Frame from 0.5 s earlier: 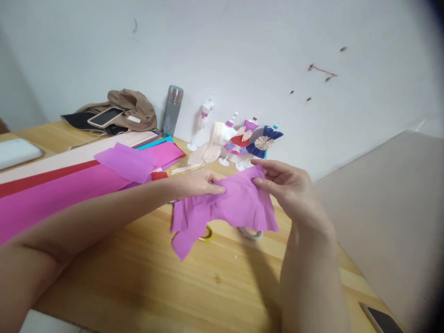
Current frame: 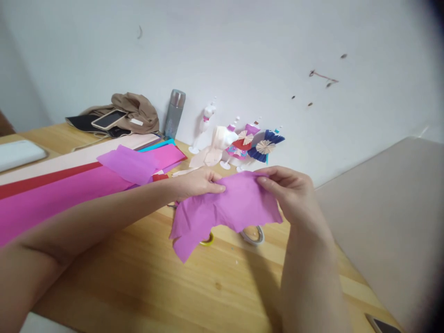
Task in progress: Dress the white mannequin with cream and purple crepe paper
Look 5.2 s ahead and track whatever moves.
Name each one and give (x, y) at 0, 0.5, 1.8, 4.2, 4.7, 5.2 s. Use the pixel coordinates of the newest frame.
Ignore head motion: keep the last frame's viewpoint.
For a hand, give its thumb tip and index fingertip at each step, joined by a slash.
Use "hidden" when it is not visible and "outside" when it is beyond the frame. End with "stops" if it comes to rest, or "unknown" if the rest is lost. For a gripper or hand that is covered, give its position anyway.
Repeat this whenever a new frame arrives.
purple crepe paper piece with jagged edge: (225, 205) (227, 204) (226, 206) (290, 216) (257, 220) (236, 219)
left hand: (229, 193)/(227, 198) (225, 183)/(222, 179) (226, 199)/(232, 195) (212, 225)/(223, 214) (250, 212)/(231, 220) (249, 211)/(251, 204)
right hand: (254, 178)/(254, 174) (264, 172)/(267, 171) (260, 173)/(266, 182) unknown

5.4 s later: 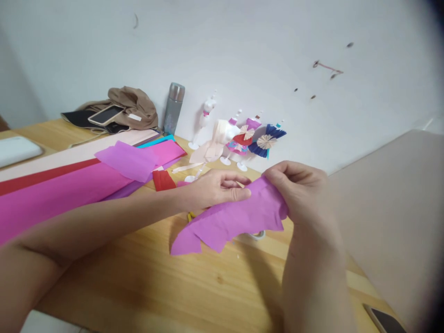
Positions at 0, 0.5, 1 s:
purple crepe paper piece with jagged edge: (232, 218) (207, 214) (185, 150)
left hand: (256, 195)/(256, 187) (239, 186)/(224, 191) (199, 92)/(188, 105)
right hand: (261, 170)/(268, 180) (247, 169)/(251, 182) (204, 217)/(203, 215)

